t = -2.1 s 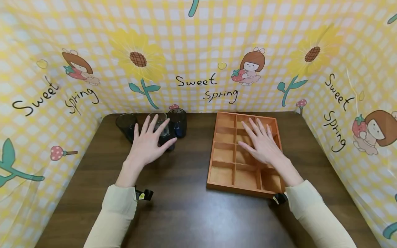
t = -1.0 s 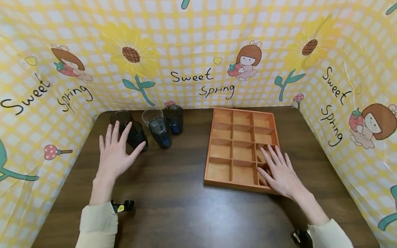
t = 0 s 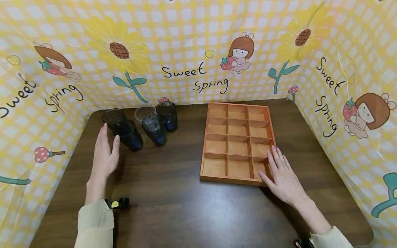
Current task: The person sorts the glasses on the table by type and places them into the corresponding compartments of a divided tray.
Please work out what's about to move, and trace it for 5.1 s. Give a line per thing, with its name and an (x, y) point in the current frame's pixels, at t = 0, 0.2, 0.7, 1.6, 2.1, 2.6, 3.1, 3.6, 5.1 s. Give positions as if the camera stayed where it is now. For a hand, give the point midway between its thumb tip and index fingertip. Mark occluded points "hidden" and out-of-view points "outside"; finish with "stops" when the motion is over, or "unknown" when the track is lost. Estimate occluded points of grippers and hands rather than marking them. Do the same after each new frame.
dark smoky glass tumbler: (115, 121) (115, 121) (115, 121) (115, 121) (116, 122) (114, 125) (106, 126) (97, 124) (143, 116)
left hand: (107, 129) (104, 129) (105, 130) (110, 126) (114, 128) (112, 129) (101, 127) (91, 124) (138, 116)

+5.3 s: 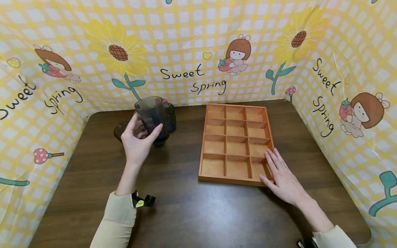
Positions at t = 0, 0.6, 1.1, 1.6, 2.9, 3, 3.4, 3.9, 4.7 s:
dark smoky glass tumbler: (154, 118) (180, 120) (192, 116) (201, 111) (208, 101) (208, 101) (209, 101) (212, 103) (215, 106)
left hand: (147, 118) (171, 118) (184, 115) (192, 109) (200, 100) (200, 100) (201, 100) (205, 102) (207, 106)

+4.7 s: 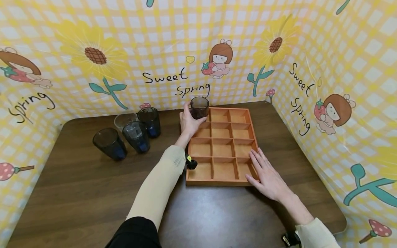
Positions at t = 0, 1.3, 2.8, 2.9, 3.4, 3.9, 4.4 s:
left hand: (192, 109) (155, 139) (97, 143) (99, 142) (105, 143) stops

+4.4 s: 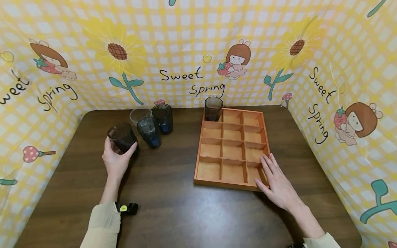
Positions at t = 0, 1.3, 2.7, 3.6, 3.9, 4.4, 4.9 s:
dark smoky glass tumbler: (123, 138) (131, 140) (168, 138) (194, 130) (200, 126) (206, 122) (208, 121)
left hand: (122, 137) (128, 138) (163, 136) (188, 127) (195, 124) (201, 120) (202, 119)

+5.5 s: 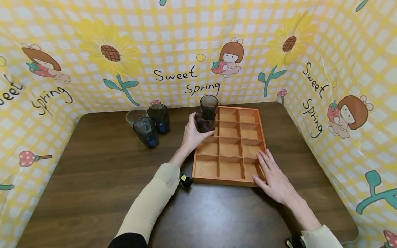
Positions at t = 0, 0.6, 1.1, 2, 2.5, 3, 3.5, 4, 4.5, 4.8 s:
left hand: (200, 122) (201, 124) (201, 124) (194, 123) (180, 129) (160, 135) (142, 142) (128, 142) (133, 138) (136, 136)

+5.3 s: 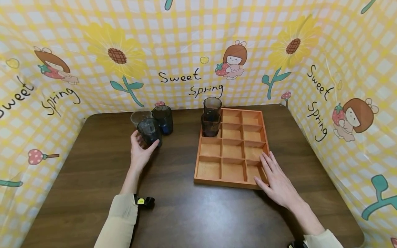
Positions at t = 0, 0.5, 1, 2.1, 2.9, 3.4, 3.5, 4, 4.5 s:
dark smoky glass tumbler: (150, 132) (149, 132) (149, 132) (150, 134) (160, 138) (165, 140) (165, 140) (170, 138) (178, 140)
left hand: (143, 135) (146, 133) (148, 132) (147, 133) (155, 135) (160, 137) (161, 137) (165, 137) (172, 139)

